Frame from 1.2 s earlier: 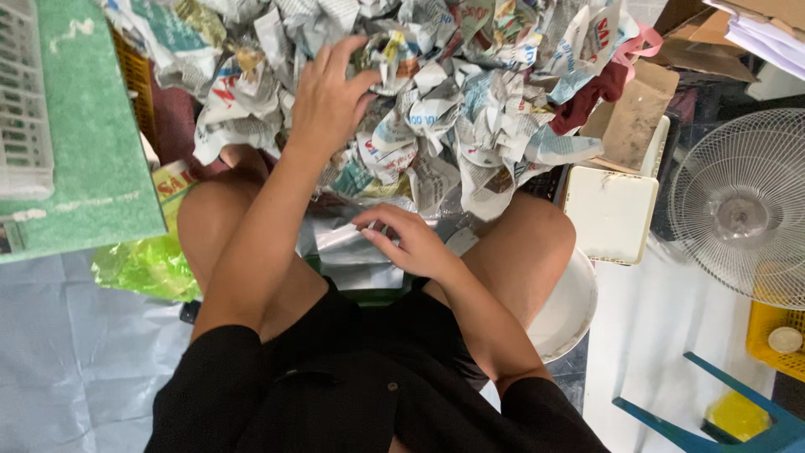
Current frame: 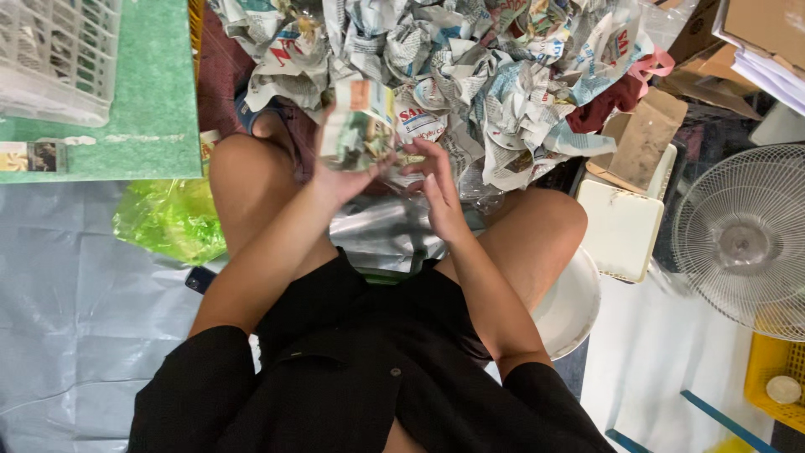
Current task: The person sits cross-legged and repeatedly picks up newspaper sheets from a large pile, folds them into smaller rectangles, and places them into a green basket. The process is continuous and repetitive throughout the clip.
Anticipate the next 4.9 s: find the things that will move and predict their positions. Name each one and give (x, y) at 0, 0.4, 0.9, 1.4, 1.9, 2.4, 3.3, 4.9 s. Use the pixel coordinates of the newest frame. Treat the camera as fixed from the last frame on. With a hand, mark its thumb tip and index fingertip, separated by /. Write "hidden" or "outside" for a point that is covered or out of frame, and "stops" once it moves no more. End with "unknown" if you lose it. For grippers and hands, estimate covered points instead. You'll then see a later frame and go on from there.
newspaper sheet with teal stripe: (358, 126) (400, 154) (402, 156) (418, 175) (422, 173) (403, 182) (399, 204) (444, 237)
left hand: (334, 100)/(380, 97) (412, 179)/(386, 122) (404, 185)/(381, 127) (380, 184)/(399, 133) (379, 164)/(388, 154) (406, 213)/(393, 155) (375, 163)/(399, 170) (432, 213)/(434, 183)
right hand: (426, 177)/(418, 142) (400, 187)/(427, 140) (446, 167)/(449, 149) (468, 148)/(477, 138) (471, 156)/(483, 142) (419, 199)/(413, 180) (415, 222)/(421, 197) outside

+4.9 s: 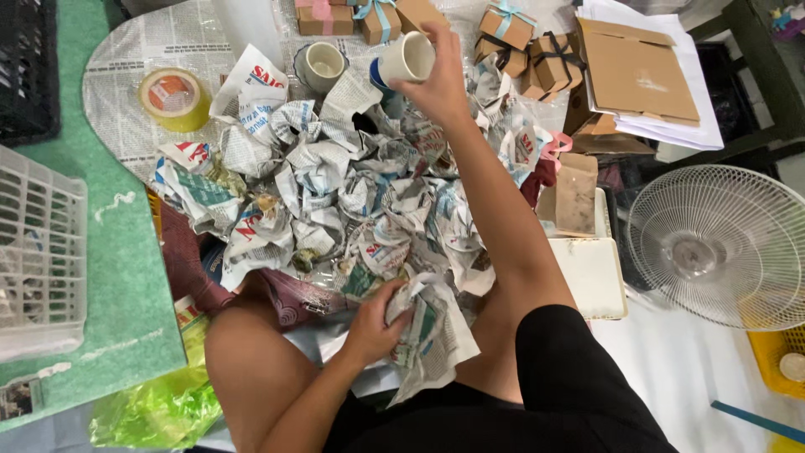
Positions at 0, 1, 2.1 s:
newspaper sheet with teal stripe: (428, 330) (391, 280) (357, 281)
white ceramic cup: (406, 59) (375, 57) hidden
left hand: (411, 310)/(405, 282) (378, 279)/(368, 257) (314, 259)/(316, 253)

